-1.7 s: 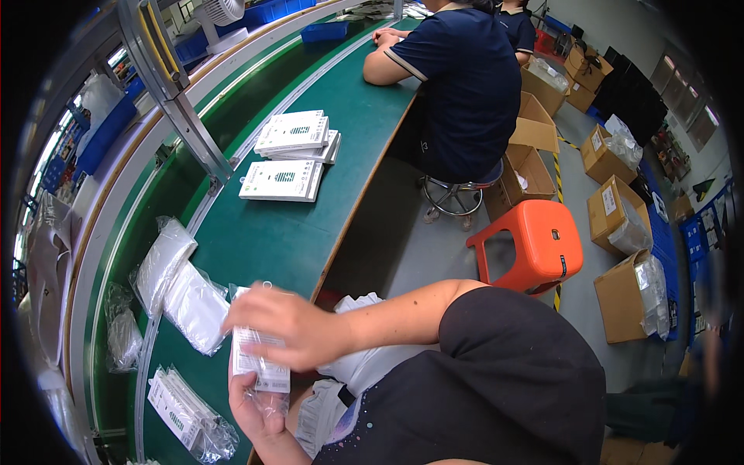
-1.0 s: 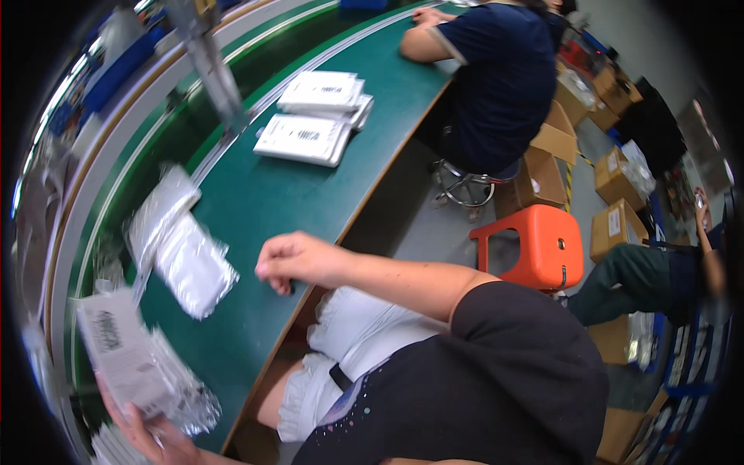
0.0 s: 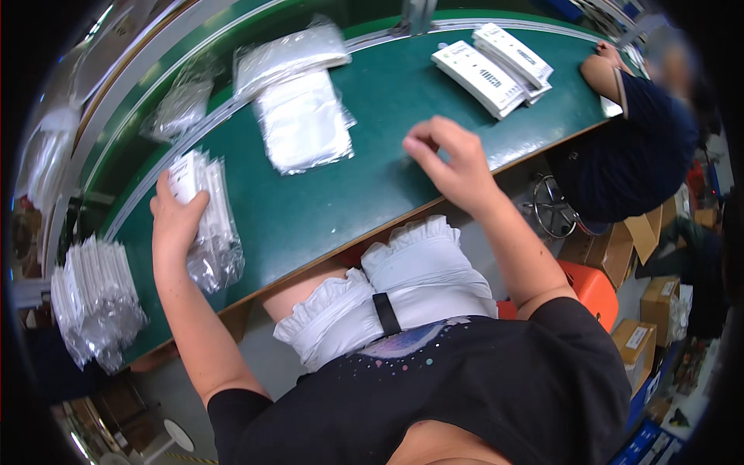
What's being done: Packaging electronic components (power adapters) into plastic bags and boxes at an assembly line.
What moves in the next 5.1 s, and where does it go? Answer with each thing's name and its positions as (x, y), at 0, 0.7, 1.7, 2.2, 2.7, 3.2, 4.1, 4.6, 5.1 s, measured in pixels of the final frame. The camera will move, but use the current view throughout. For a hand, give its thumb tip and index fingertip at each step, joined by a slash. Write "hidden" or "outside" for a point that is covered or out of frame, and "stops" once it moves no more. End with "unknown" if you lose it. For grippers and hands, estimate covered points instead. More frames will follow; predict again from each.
white battery box: (478, 76) (459, 86) (361, 172) (345, 183) (354, 168) (312, 157) (166, 183) (182, 195) (182, 195)
clear plastic bag: hidden (308, 116) (308, 116) (305, 111) (309, 116) (306, 134) (167, 191) (186, 210) (186, 210)
white battery box: hidden hidden (450, 105) (450, 105) (450, 105) (450, 105) (450, 105) (469, 88) (387, 195)
left hand: (204, 193)/(166, 171) (289, 170)/(300, 157) (289, 154)/(295, 132) (293, 153)/(298, 142) (311, 173)/(313, 154) (304, 169)/(304, 143) (179, 214)/(154, 182) (299, 179)/(307, 146) (303, 155)/(305, 141)
right hand: (411, 146)/(416, 144) (444, 109)/(470, 64) (367, 141)/(347, 144) (354, 166)/(333, 141) (360, 154)/(368, 151) (359, 214)/(354, 124) (396, 150)/(424, 67) (447, 108)/(485, 69) (388, 164)/(365, 155)

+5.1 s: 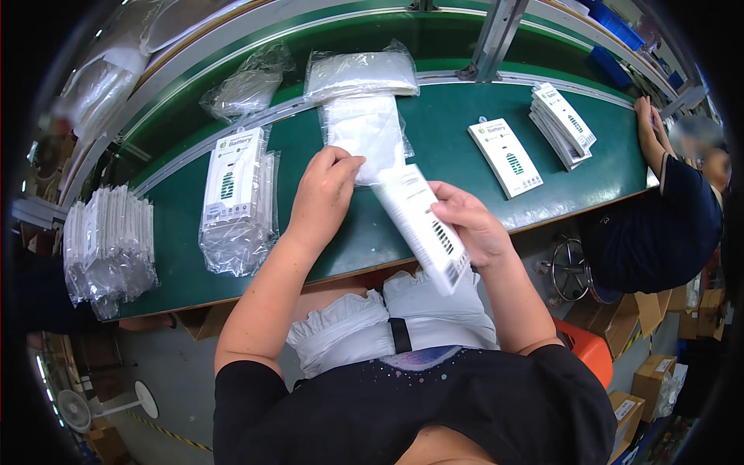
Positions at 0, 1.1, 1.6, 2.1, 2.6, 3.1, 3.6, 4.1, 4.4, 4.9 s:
white battery box: (427, 229) (391, 218) (458, 197) (250, 150) (235, 178) (222, 182) stops
clear plastic bag: (365, 139) (377, 188) (459, 216) (247, 166) (233, 194) (224, 199) stops
white battery box: (506, 157) (506, 157) (506, 157) (506, 157) (503, 153) (483, 178) (472, 191) (422, 222) (419, 209) (426, 229)
left hand: (355, 173)/(360, 160) (371, 194)/(379, 175) (406, 231)/(425, 208) (242, 214)/(219, 162) (267, 188)/(248, 161) (348, 177)/(360, 159) (346, 170)/(356, 152) (356, 171)/(362, 156) (343, 179)/(352, 165) (350, 163)/(353, 154)
right hand: (434, 201)/(413, 188) (411, 217)/(408, 206) (487, 202)/(476, 186) (400, 280)/(380, 230) (481, 163)/(511, 135) (509, 162)/(471, 151) (482, 159)/(431, 173) (430, 203)/(400, 172) (418, 194)/(393, 174) (418, 209)/(385, 177)

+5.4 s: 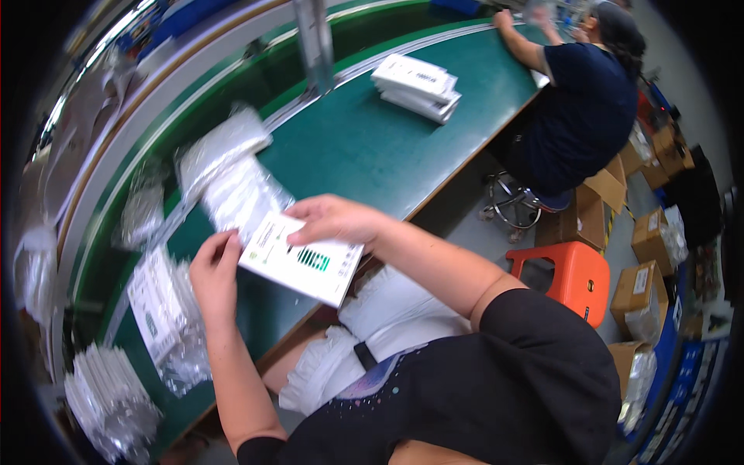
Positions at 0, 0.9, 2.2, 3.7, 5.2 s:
white battery box: (302, 258) (281, 250) (266, 201) (263, 307) (137, 316)
clear plastic bag: (244, 198) (244, 202) (256, 193) (256, 318) (142, 328)
left hand: (236, 238)/(236, 234) (231, 242)/(224, 234) (294, 263)/(301, 219) (227, 354)/(219, 304) (188, 346)/(173, 327)
right hand: (292, 238)/(274, 225) (274, 236)/(268, 209) (310, 243)/(323, 153) (342, 242)/(351, 237) (293, 114)/(297, 71)

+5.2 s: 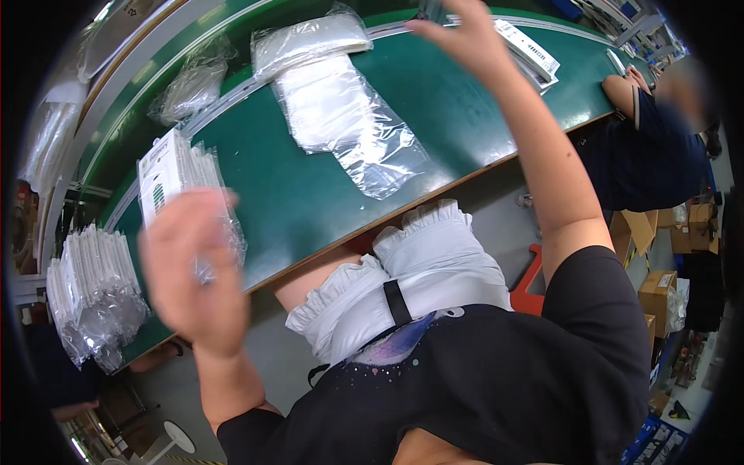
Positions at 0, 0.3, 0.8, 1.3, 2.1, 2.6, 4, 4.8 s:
white battery box: (525, 49) (522, 44) (515, 43) (484, 54) (404, 209) (384, 191) (373, 158) (164, 189)
clear plastic bag: (372, 142) (391, 141) (360, 132) (336, 121) (342, 124) (336, 123) (367, 173) (168, 205)
stack of white battery boxes: (525, 58) (522, 60) (513, 61) (479, 73) (489, 80) stops
left hand: (232, 222)/(221, 193) (384, 201)/(375, 185) (364, 196)/(357, 196) (345, 184)/(344, 180) (349, 184)/(346, 173) (318, 177)/(321, 166) (345, 205)/(346, 159) (189, 175)/(154, 159)
right hand: (415, 30)/outside (503, 60)/(518, 28) (499, 62)/(513, 31) (458, 67)/(488, 43) (411, 191)/(373, 167) (385, 175)/(372, 149) (406, 172)/(401, 124) (463, 55)/(493, 32)

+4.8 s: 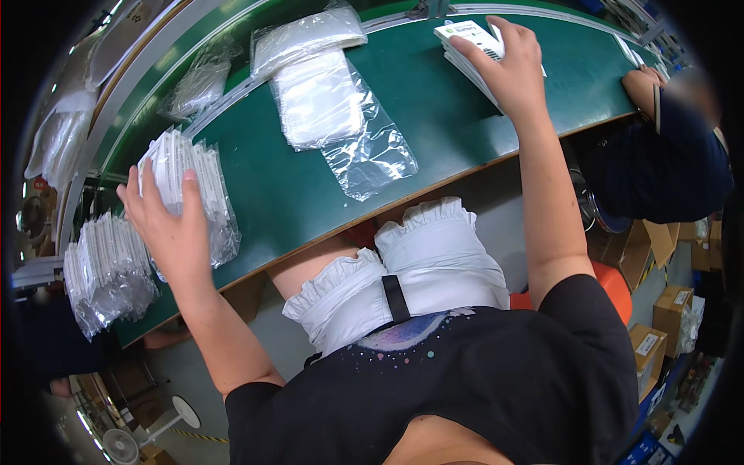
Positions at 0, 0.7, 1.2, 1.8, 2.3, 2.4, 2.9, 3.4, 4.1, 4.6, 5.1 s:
white battery box: (479, 52) (465, 154) (396, 209) (396, 187) (334, 181) (343, 160) (424, 201) (353, 238) (213, 185) (150, 195) (140, 198)
clear plastic bag: (366, 149) (356, 132) (354, 113) (356, 113) (308, 153) (325, 137) (413, 212) (339, 245) (208, 208) (155, 209) (144, 212)
white battery box: hidden (487, 67) (487, 67) (487, 67) (487, 67) (487, 67) (487, 67) (487, 67) (487, 67) (487, 67) (464, 79)
stack of white battery boxes: (477, 66) (477, 66) (477, 66) (477, 66) (477, 66) (477, 66) (477, 66) (477, 66) (477, 66) (477, 66) (462, 91)
left hand: (183, 174)/(152, 160) (357, 177)/(352, 175) (347, 172)/(348, 160) (352, 193)/(353, 177) (321, 159)/(327, 140) (358, 176)/(357, 154) (365, 189)/(408, 192) (315, 228)/(340, 198) (178, 226)/(176, 171) (172, 194)/(157, 173) (282, 170)/(285, 150)
right hand: (458, 44)/(492, 19) (475, 123)/(425, 134) (404, 187)/(373, 166) (404, 173)/(404, 161) (382, 244)/(378, 144) (376, 228)/(384, 110) (374, 258)/(355, 261) (427, 192)/(427, 191) (415, 147)/(414, 132) (462, 77)/(464, 55) (453, 97)/(471, 49)

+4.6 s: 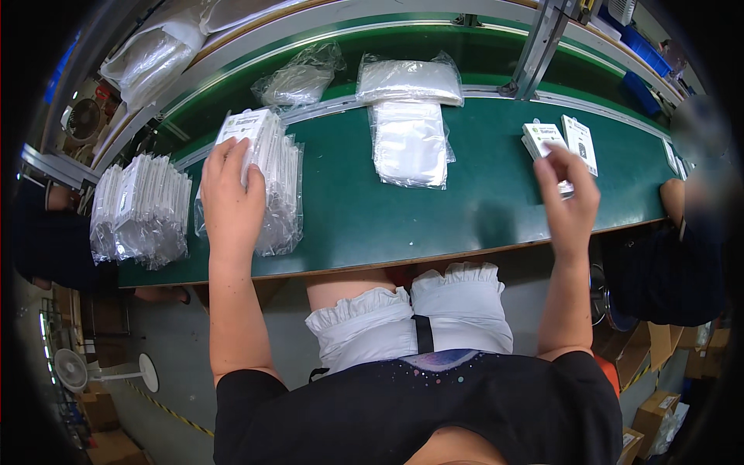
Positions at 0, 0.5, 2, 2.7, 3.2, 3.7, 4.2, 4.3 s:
white battery box: (549, 153) (534, 163) (471, 222) (441, 224) (437, 211) (419, 176) (470, 202) (470, 202)
clear plastic bag: (409, 144) (409, 144) (414, 142) (414, 138) (420, 149) (413, 166) (455, 210) (455, 209)
stack of white battery boxes: (546, 159) (529, 172) (520, 177) stops
left hand: (256, 167)/(248, 141) (375, 190)/(384, 174) (389, 175)/(397, 167) (386, 173)/(392, 171) (404, 202)/(400, 174) (385, 191)/(395, 174) (393, 203)/(438, 216) (391, 199)/(439, 208)
right hand: (541, 164)/(547, 146) (521, 176)/(546, 138) (483, 203)/(465, 187) (447, 202)/(430, 184) (447, 202)/(452, 207) (416, 244)/(445, 157) (406, 273)/(399, 265) (399, 293)/(393, 287)

